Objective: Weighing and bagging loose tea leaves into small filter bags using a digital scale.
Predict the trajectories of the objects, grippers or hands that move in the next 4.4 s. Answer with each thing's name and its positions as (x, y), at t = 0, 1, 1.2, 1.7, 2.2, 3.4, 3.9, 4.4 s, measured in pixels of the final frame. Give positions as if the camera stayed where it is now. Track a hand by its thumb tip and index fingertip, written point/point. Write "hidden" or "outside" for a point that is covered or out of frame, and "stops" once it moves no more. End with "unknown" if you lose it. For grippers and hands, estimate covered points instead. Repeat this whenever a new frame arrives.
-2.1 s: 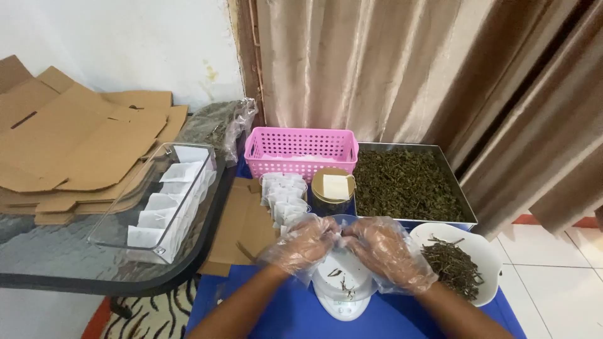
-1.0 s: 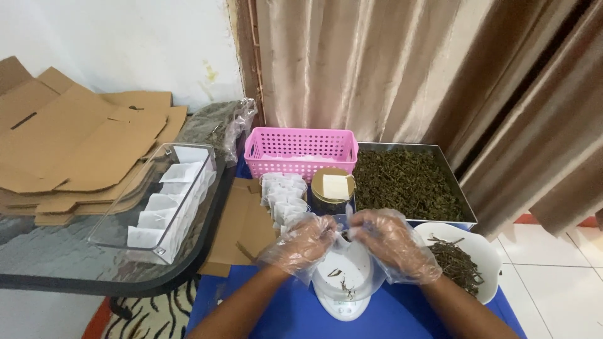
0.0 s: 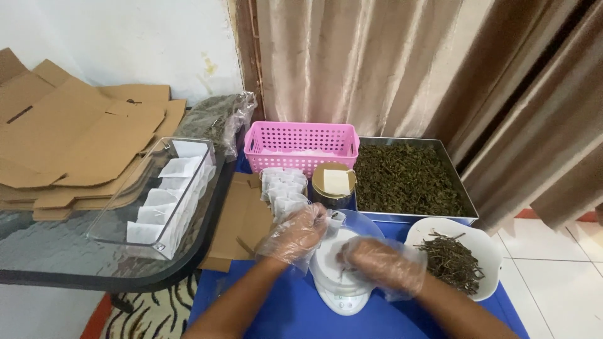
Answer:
white filter bag with tea leaves: (334, 223) (343, 230) (345, 235) (345, 228) (347, 230) (345, 228) (344, 230) (351, 257)
left hand: (327, 220)/(324, 220) (337, 226)/(338, 229) (344, 227)/(343, 235) (335, 224)/(337, 226) (338, 228)/(341, 226) (336, 221)/(337, 228) (337, 223)/(338, 228) (310, 196)/(310, 205)
right hand: (383, 289)/(351, 255) (366, 237)/(356, 231) (382, 244)/(370, 237) (363, 222)/(358, 217) (400, 202)/(386, 189) (361, 219)/(354, 214) (375, 241)/(369, 229) (384, 264)/(360, 236)

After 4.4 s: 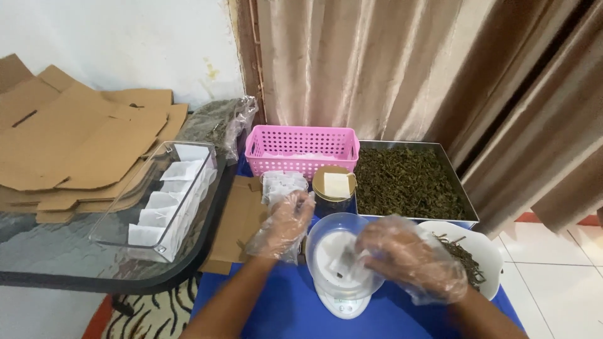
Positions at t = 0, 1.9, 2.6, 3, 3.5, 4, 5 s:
white filter bag with tea leaves: (351, 261) (339, 250) (355, 243) (352, 245) (350, 241) (349, 241) (266, 201)
left hand: (310, 200)/(310, 209) (261, 221)/(263, 226) (343, 233)/(347, 212) (353, 248)/(355, 237) (352, 241)/(354, 232) (346, 237)/(352, 236) (256, 192)/(260, 193)
right hand: (383, 268)/(359, 240) (346, 259)/(360, 270) (359, 231)/(355, 234) (356, 233)/(353, 234) (355, 232)/(350, 228) (353, 238)/(349, 235) (374, 212)/(370, 204)

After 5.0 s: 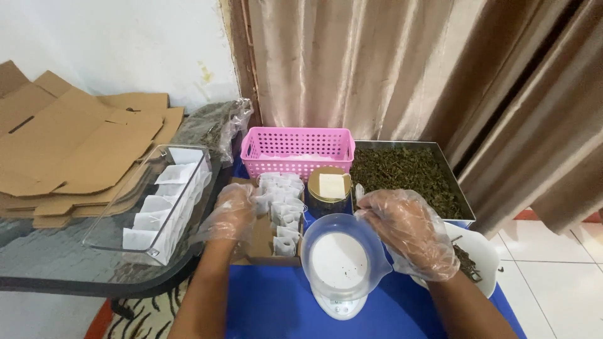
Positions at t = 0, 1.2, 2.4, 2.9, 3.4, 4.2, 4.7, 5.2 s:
white filter bag with tea leaves: (261, 202) (268, 214) hidden hidden hidden hidden hidden hidden
white drawstring filter bag: (332, 186) (332, 186) (332, 186) (332, 186) (329, 184) (329, 214) (332, 241) (338, 244)
left hand: (251, 194)/(255, 194) (260, 210)/(261, 206) (265, 195)/(261, 186) (283, 211)/(312, 208) (311, 221)/(307, 223) (319, 216)/(322, 233) (328, 222)/(328, 227) (333, 230)/(332, 226)
right hand: (364, 213)/(360, 204) (361, 217)/(357, 211) (371, 208)/(369, 207) (362, 218)/(346, 204) (346, 224)/(341, 209) (347, 216)/(349, 226) (371, 246)/(366, 238) (349, 235)/(339, 219)

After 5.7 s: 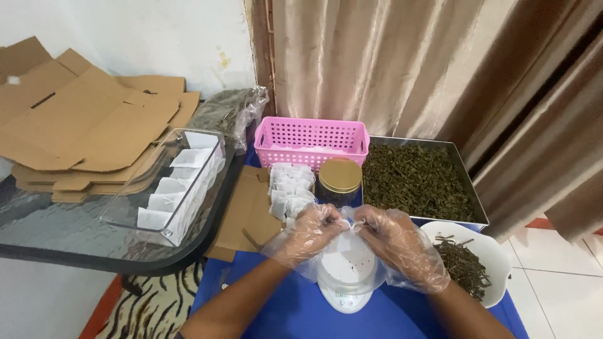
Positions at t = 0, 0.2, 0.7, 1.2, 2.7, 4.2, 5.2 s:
white drawstring filter bag: (347, 237) (346, 237) (348, 234) (348, 233) (342, 219) (345, 236) (347, 237)
left hand: (346, 224)/(343, 223) (343, 220)/(341, 221) (343, 227)/(342, 225) (347, 223)/(348, 223) (340, 230)/(337, 211) (334, 232)/(329, 232) (337, 230)/(333, 231)
right hand: (353, 228)/(345, 221) (354, 232)/(351, 231) (350, 230)/(350, 228) (352, 236)/(348, 232) (350, 235)/(338, 223) (382, 239)/(366, 234) (433, 204)/(429, 194)

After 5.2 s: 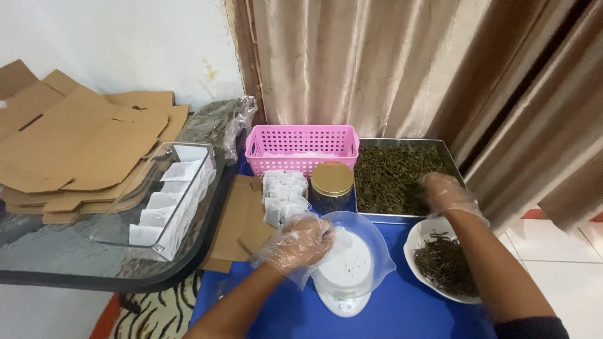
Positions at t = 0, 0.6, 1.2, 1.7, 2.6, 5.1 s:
right hand: (422, 202)/(418, 191) (419, 193)/(419, 188) (438, 177)/(435, 183) (459, 190)/(449, 194) (390, 207)/(382, 201) (412, 241)/(389, 233)

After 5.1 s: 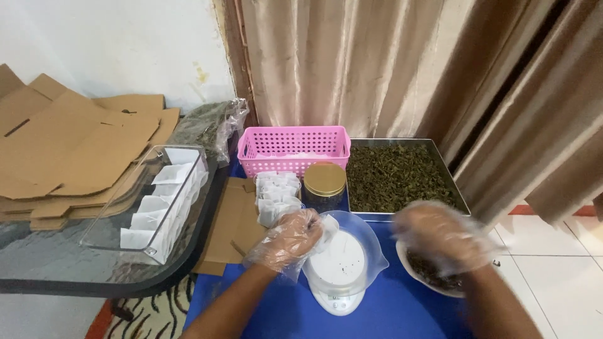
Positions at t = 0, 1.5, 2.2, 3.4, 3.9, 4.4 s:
white drawstring filter bag: (327, 231) (341, 241) (339, 253) (329, 244) (331, 244) (337, 246)
left hand: (317, 227)/(319, 229) (332, 238)/(335, 233) (334, 244)/(336, 249) (325, 252)/(317, 230) (326, 251)/(319, 230) (298, 246)/(327, 249)
right hand: (404, 240)/(381, 233) (347, 245)/(345, 243) (342, 243)/(336, 243) (409, 177)/(407, 179) (395, 190)/(390, 192) (350, 232)/(349, 233)

